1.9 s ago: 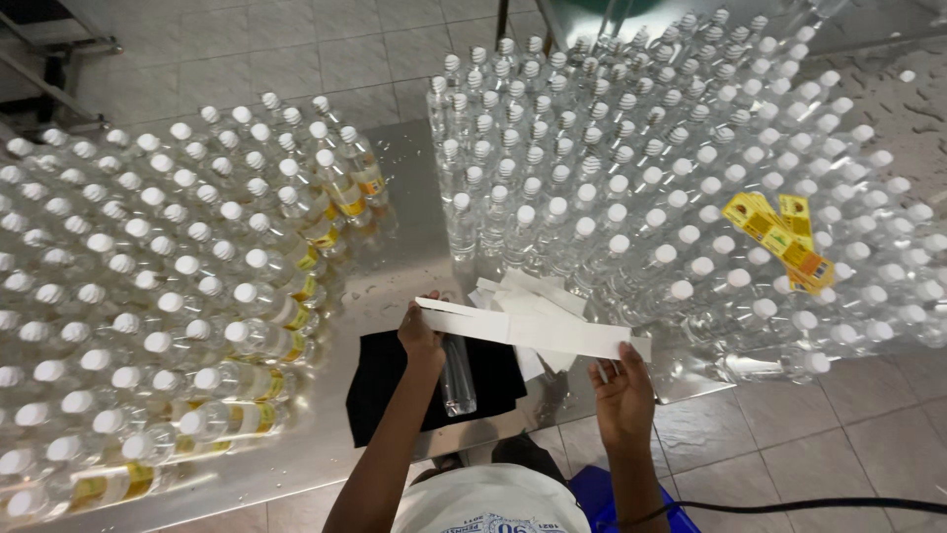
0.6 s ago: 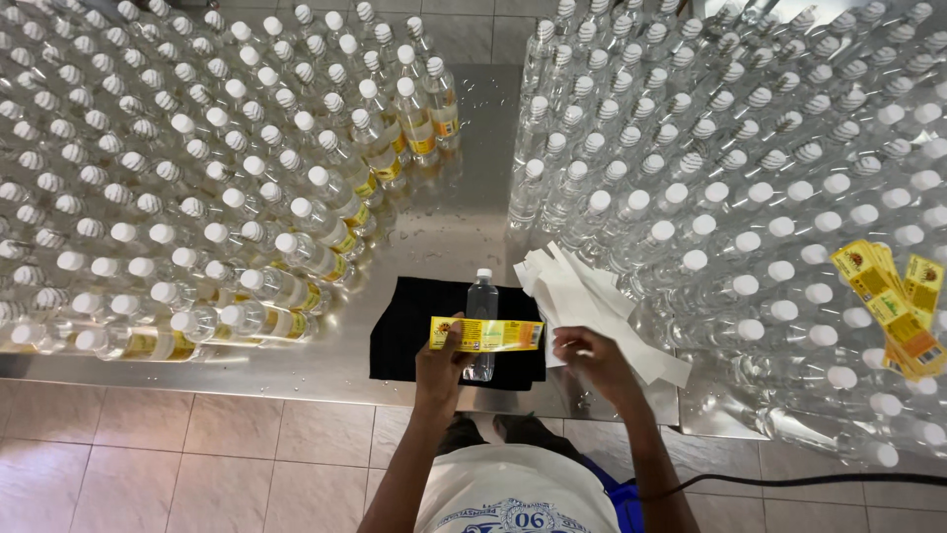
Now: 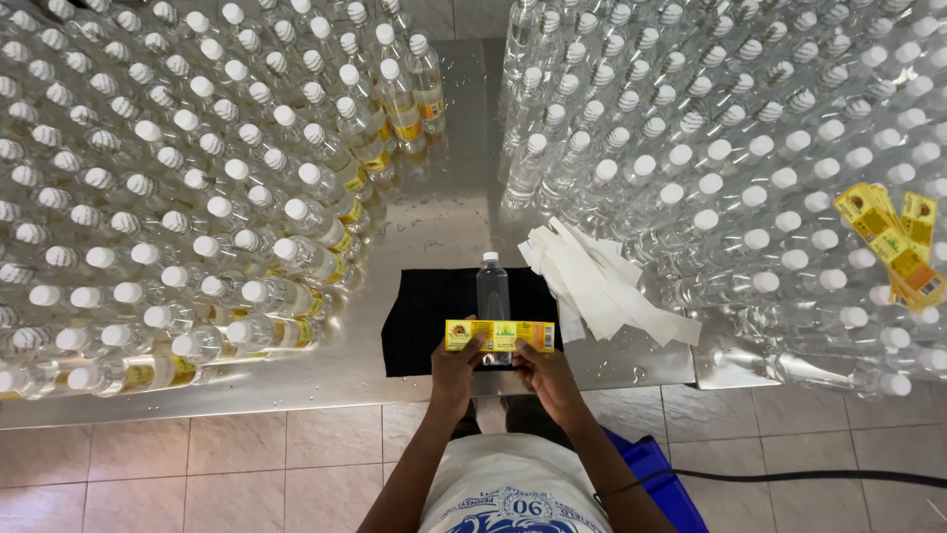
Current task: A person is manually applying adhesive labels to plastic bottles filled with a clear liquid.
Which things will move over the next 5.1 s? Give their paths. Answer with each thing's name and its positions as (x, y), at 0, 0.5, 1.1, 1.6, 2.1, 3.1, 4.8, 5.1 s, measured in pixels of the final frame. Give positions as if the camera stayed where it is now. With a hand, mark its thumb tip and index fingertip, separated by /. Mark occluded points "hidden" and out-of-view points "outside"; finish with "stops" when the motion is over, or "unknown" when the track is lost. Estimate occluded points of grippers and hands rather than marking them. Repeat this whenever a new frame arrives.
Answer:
clear plastic bottle with white cap: (493, 308) (493, 308) (493, 308) (493, 308) (497, 304) (403, 307) hidden hidden
yellow adhesive label: (500, 336) (499, 333) (499, 333) (499, 332) (497, 331) (445, 314) hidden hidden
left hand: (484, 330)/(477, 318) (484, 329)/(458, 318) (482, 329)/(457, 320) (481, 331)/(457, 320) (487, 332)/(458, 320) (464, 333)/(447, 303) unknown
right hand: (517, 339)/(519, 363) (506, 331)/(514, 334) (504, 327)/(512, 336) (505, 328)/(513, 336) (489, 337)/(532, 327) (444, 352)/(463, 305) (871, 276)/(889, 255) (855, 266)/(891, 231)

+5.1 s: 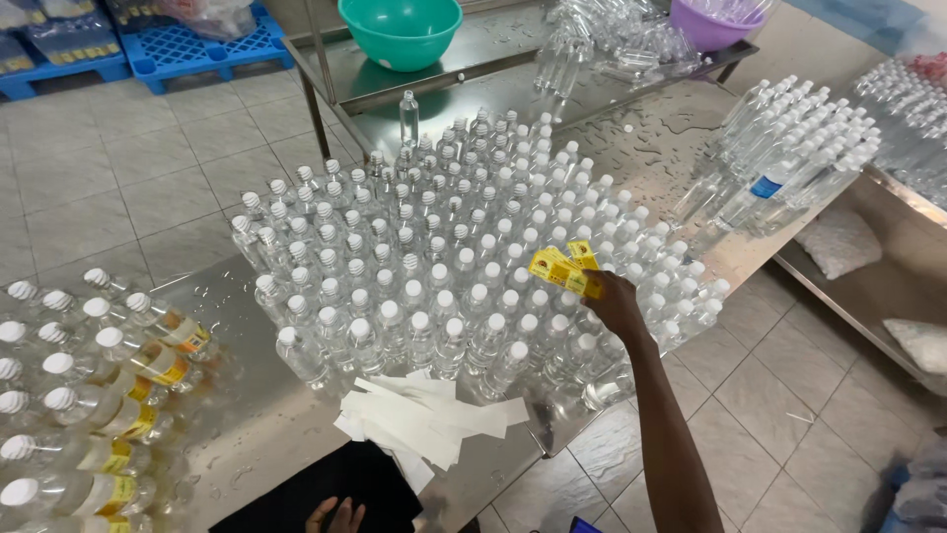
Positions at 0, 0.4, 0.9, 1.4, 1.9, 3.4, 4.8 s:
clear plastic bottle with white cap: (506, 373) (506, 373) (506, 373) (506, 373) (334, 506) (327, 510) (327, 510)
yellow adhesive label: (568, 275) (570, 270) (439, 420) (399, 475) outside outside outside
left hand: (343, 497)/(332, 501) (363, 474)/(360, 472) (421, 418)/(417, 405) (371, 484)/(374, 474) outside/(312, 500) outside outside
right hand: (581, 300)/(583, 269) (586, 283)/(583, 270) (472, 447)/(469, 413) (482, 379)/(518, 362) (329, 513)/(348, 484) outside outside

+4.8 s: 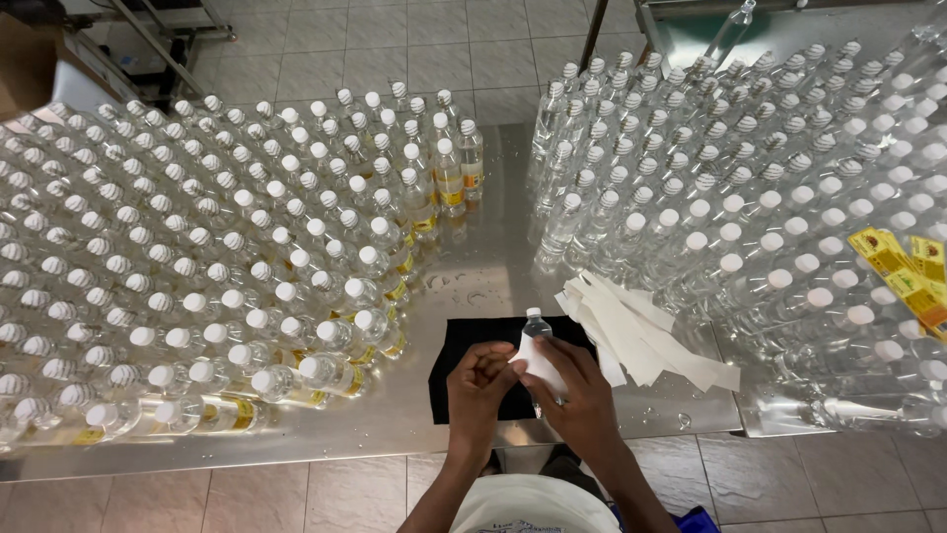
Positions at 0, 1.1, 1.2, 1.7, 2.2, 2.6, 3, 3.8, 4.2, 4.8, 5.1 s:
yellow adhesive label: (542, 366) (532, 354) (516, 350) (535, 372) (565, 376) (586, 381) (596, 329) (596, 369) (559, 370) (544, 390) (542, 393)
white backing paper strip: (542, 366) (551, 358) (546, 363) (537, 372) (551, 368) (574, 364) (682, 351) (663, 349) stops
left hand: (522, 364)/(511, 350) (503, 354)/(495, 339) (483, 344)/(473, 333) (537, 352)/(526, 330) (570, 378)/(561, 337) (566, 341)/(581, 344) (553, 308)/(569, 306) (593, 351)/(588, 345) (542, 365)/(535, 369) (531, 391)/(510, 382) (526, 393)/(506, 392)
right hand: (528, 374)/(538, 342) (575, 369)/(567, 380) (576, 385)/(565, 389) (551, 363)/(547, 362) (561, 366)/(556, 354) (590, 361)/(580, 358) (782, 375)/(775, 371) (656, 405)/(642, 400) (644, 367)/(621, 344) (568, 389)/(569, 394) (564, 391)/(568, 388)

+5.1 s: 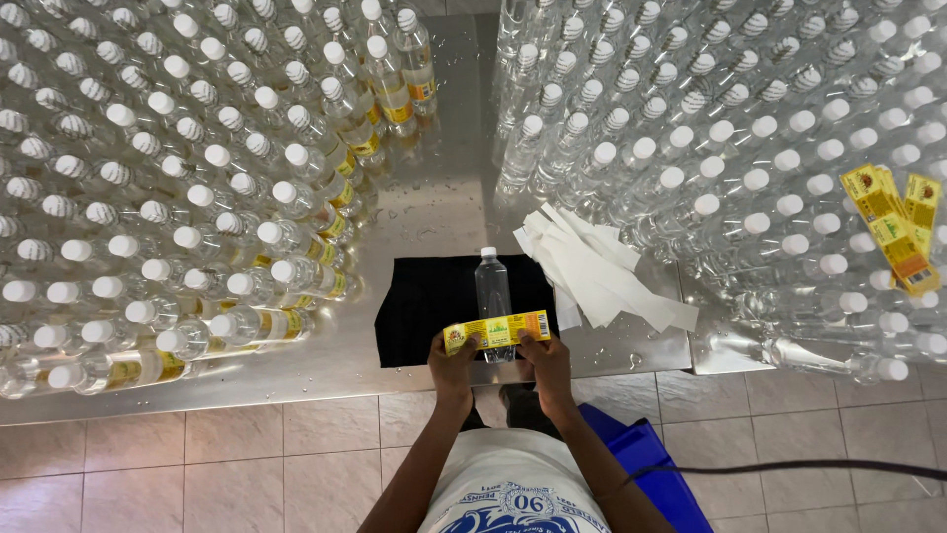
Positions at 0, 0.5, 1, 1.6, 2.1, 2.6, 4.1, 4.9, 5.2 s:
clear plastic bottle with white cap: (494, 303) (494, 303) (494, 303) (490, 292) (384, 316) (322, 361) hidden hidden hidden
yellow adhesive label: (497, 332) (496, 334) (500, 334) (511, 321) (429, 321) (338, 367) hidden hidden hidden
clear plastic bottle with white cap: hidden hidden hidden hidden hidden hidden (807, 313) (625, 247) (573, 308)
left hand: (480, 332)/(460, 330) (483, 332)/(462, 329) (487, 333)/(465, 330) (479, 330)/(466, 315) (446, 341)/(431, 312) (364, 364)/(322, 351) (459, 317)/(411, 304) (552, 335)/(509, 297) (575, 320)/(532, 282)
right hand: (519, 331)/(525, 325) (519, 334)/(531, 328) (520, 333)/(531, 327) (487, 341)/(526, 311) (432, 372)/(440, 328) (421, 372)/(406, 332) (770, 327)/(774, 315) (610, 235)/(623, 220) (617, 277)/(609, 259)

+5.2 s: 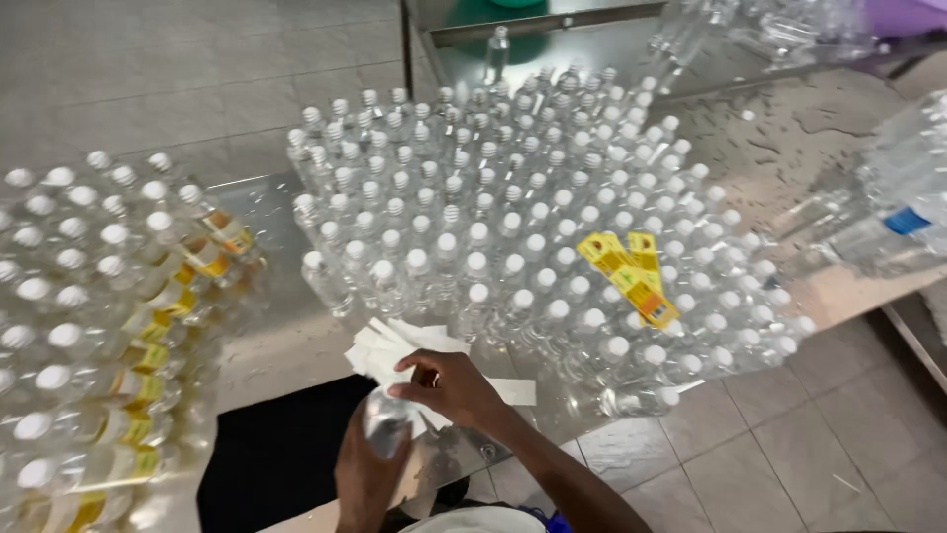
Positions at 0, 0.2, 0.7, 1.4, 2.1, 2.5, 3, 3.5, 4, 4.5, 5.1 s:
clear plastic bottle with white cap: (388, 419) (339, 423) (324, 424) stops
yellow adhesive label: hidden (625, 276) (615, 265) (571, 279) (249, 455) (216, 466) (251, 491) (232, 467) (234, 485) (260, 494) (250, 511)
white backing paper strip: hidden hidden hidden (572, 277) (275, 441) (246, 450) (278, 477) (261, 454) (263, 472) (286, 482) (278, 499)
left hand: (409, 428)/(364, 400) (364, 415)/(333, 419) (347, 406)/(299, 407) (316, 416)/(298, 399) (245, 433)/(255, 412) (224, 450)/(237, 439) (248, 470)/(245, 433) (247, 474)/(250, 451) (245, 474)/(245, 456) (260, 460)/(269, 436) (253, 463)/(259, 445)
right hand: (397, 382)/(402, 363) (550, 301)/(554, 279) (621, 299)/(631, 271) (587, 301)/(580, 296) (277, 460)/(277, 421) (239, 470)/(235, 427) (281, 426)/(290, 404) (274, 458)/(261, 447) (259, 482)/(253, 449) (284, 455)/(289, 427) (278, 452)/(280, 433)

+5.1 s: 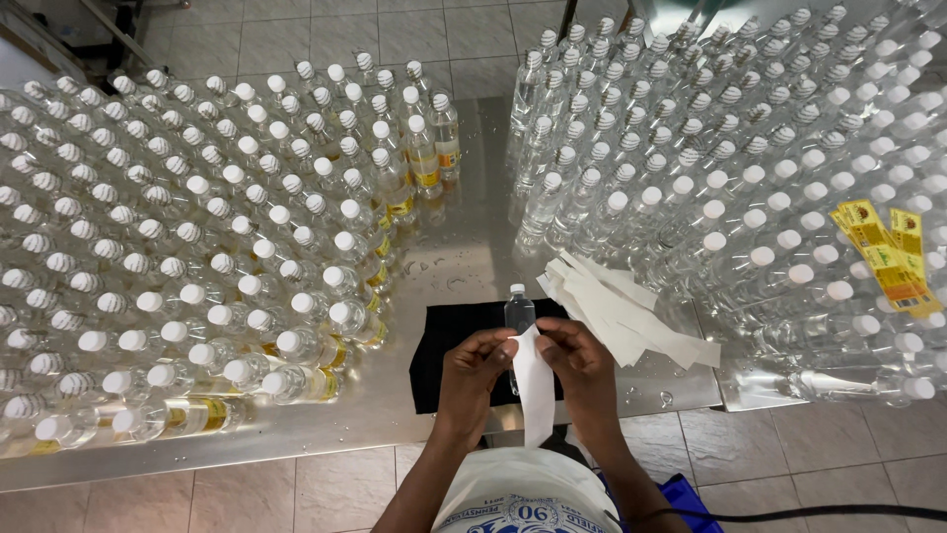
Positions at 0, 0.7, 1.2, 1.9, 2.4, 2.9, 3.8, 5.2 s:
yellow adhesive label: (534, 382) (536, 380) (527, 354) (530, 338) (508, 342) (511, 360) (588, 349) (624, 323)
white backing paper strip: (534, 382) (536, 380) (527, 354) (533, 341) (520, 351) (519, 361) (585, 342) (663, 328)
left hand: (513, 347)/(515, 334) (521, 349)/(520, 339) (521, 348)/(526, 341) (533, 353)/(534, 344) (488, 332)/(490, 328) (524, 344)/(517, 328) (557, 322)/(569, 336) (613, 334)/(611, 322)
right hand: (541, 342)/(537, 327) (527, 358)/(522, 336) (534, 352)/(523, 333) (545, 348)/(534, 343) (531, 376)/(522, 382) (540, 352)/(532, 345) (616, 344)/(608, 336) (671, 339)/(662, 323)

